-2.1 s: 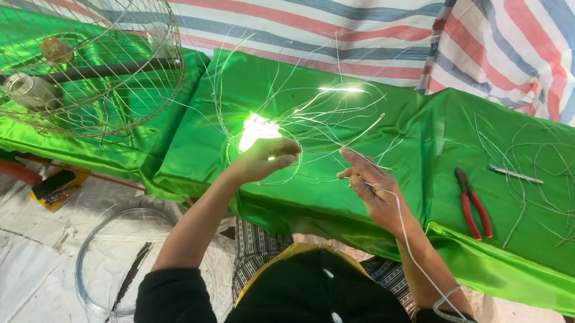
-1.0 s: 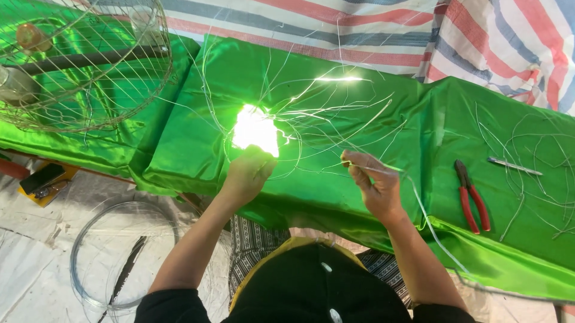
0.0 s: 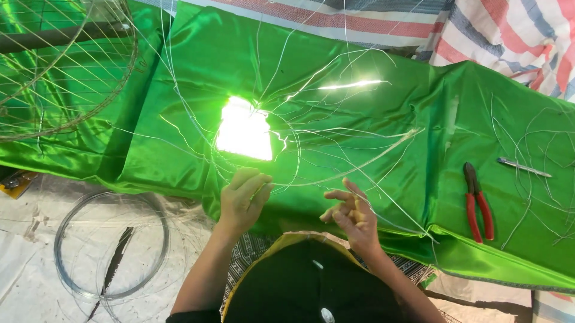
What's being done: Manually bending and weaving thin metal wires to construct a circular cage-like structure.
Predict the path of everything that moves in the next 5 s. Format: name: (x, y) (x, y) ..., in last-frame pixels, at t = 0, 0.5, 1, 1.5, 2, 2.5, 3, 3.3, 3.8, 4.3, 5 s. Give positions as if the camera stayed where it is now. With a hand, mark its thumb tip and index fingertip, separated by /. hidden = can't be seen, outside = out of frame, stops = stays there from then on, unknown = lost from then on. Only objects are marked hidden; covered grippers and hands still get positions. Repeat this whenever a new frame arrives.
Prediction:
left hand: (272, 181)/(272, 176) (271, 183)/(272, 178) (274, 183)/(274, 178) (271, 184)/(272, 179) (286, 191)/(282, 182) (285, 197)/(283, 179) (287, 191)/(286, 176) (286, 190)/(287, 175) (284, 196)/(289, 169) (286, 192)/(287, 170) (291, 188)/(293, 171)
right hand: (336, 214)/(348, 179) (336, 204)/(333, 188) (315, 198)/(308, 185) (330, 188)/(310, 187) (320, 185)/(303, 189) (318, 185)/(304, 192) (318, 182)/(304, 189) (314, 187)/(301, 192) (308, 186)/(299, 190) (317, 181)/(310, 186) (296, 165)/(304, 181)

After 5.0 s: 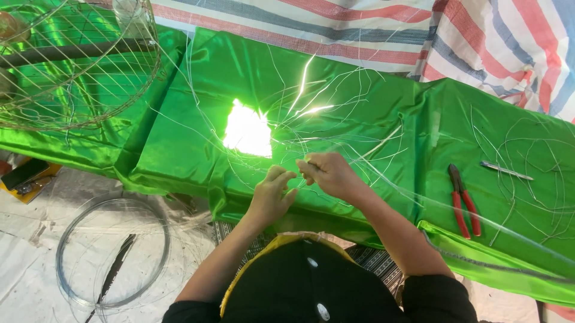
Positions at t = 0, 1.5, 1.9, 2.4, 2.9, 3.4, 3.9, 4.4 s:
left hand: (293, 190)/(295, 174) (296, 181)/(291, 180) (295, 187)/(290, 187) (304, 190)/(298, 186) (300, 187)/(295, 185) (296, 185)/(292, 185) (295, 185)/(293, 192) (292, 181)/(292, 185)
right hand: (298, 162)/(305, 178) (306, 138)/(301, 131) (321, 148)/(316, 149) (342, 129)/(333, 137) (321, 120)/(315, 130) (317, 124)/(312, 134) (321, 131)/(325, 127) (347, 165)/(351, 165)

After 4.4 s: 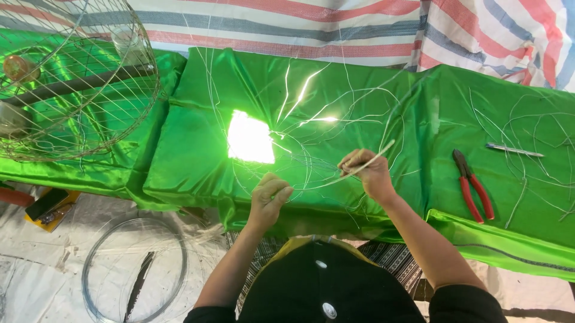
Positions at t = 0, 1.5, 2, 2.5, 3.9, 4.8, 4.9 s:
thin wire cage frame with ring and loose spokes: (286, 145) (273, 147) (276, 146) (279, 141) (280, 145) (288, 141) (288, 141)
left hand: (290, 187)/(292, 190) (295, 180)/(295, 185) (304, 174)/(303, 174) (305, 170)/(305, 172) (301, 185)/(306, 178) (308, 179)/(303, 184) (307, 179)/(304, 186)
right hand: (345, 167)/(348, 166) (313, 225)/(298, 213) (312, 225)/(300, 210) (295, 237)/(306, 231) (277, 109)/(289, 144) (269, 106)/(282, 140) (274, 99)/(283, 134)

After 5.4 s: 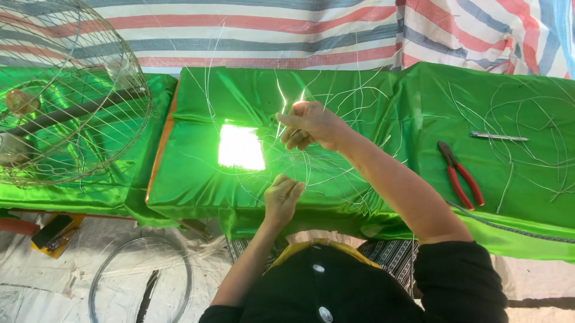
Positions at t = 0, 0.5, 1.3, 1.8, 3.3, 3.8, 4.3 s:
left hand: (302, 183)/(301, 191) (303, 184)/(301, 192) (302, 189)/(303, 198) (303, 186)/(302, 185) (284, 187)/(281, 173) (278, 170)/(290, 172) (278, 161)/(285, 183)
right hand: (278, 117)/(286, 126) (300, 101)/(285, 106) (284, 78)/(266, 96) (316, 143)/(322, 96) (295, 192)/(287, 196) (293, 195)/(282, 182) (291, 196)/(281, 198)

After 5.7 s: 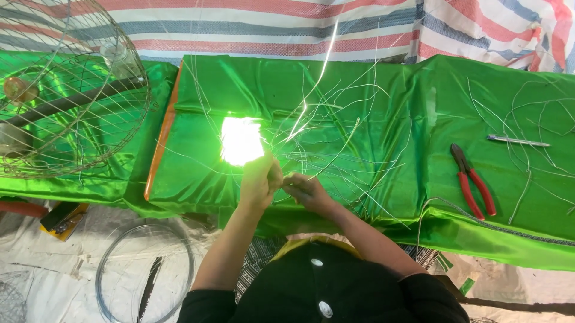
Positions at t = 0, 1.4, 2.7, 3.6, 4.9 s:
left hand: (274, 152)/(271, 181) (250, 183)/(242, 177) (274, 146)/(279, 142) (250, 174)/(249, 174) (285, 173)/(261, 161)
right hand: (286, 187)/(281, 185) (295, 177)/(284, 175) (296, 177)/(288, 184) (299, 175)/(295, 157) (324, 177)/(312, 165)

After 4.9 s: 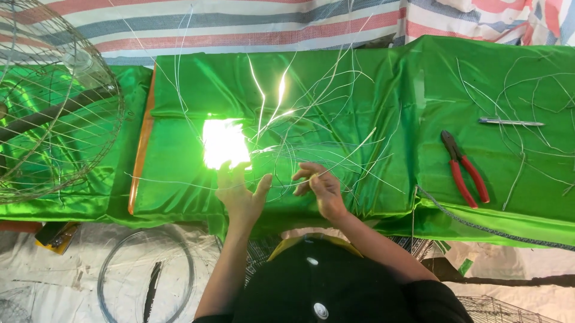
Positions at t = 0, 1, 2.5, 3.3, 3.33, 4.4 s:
left hand: (273, 175)/(249, 164) (258, 171)/(244, 179) (248, 164)/(231, 155) (239, 171)/(230, 157) (239, 172)/(230, 157) (255, 202)/(247, 198)
right hand: (313, 176)/(301, 164) (337, 157)/(312, 171) (335, 164)/(320, 170) (326, 157)/(324, 138) (324, 156)/(324, 136) (317, 155)/(321, 141)

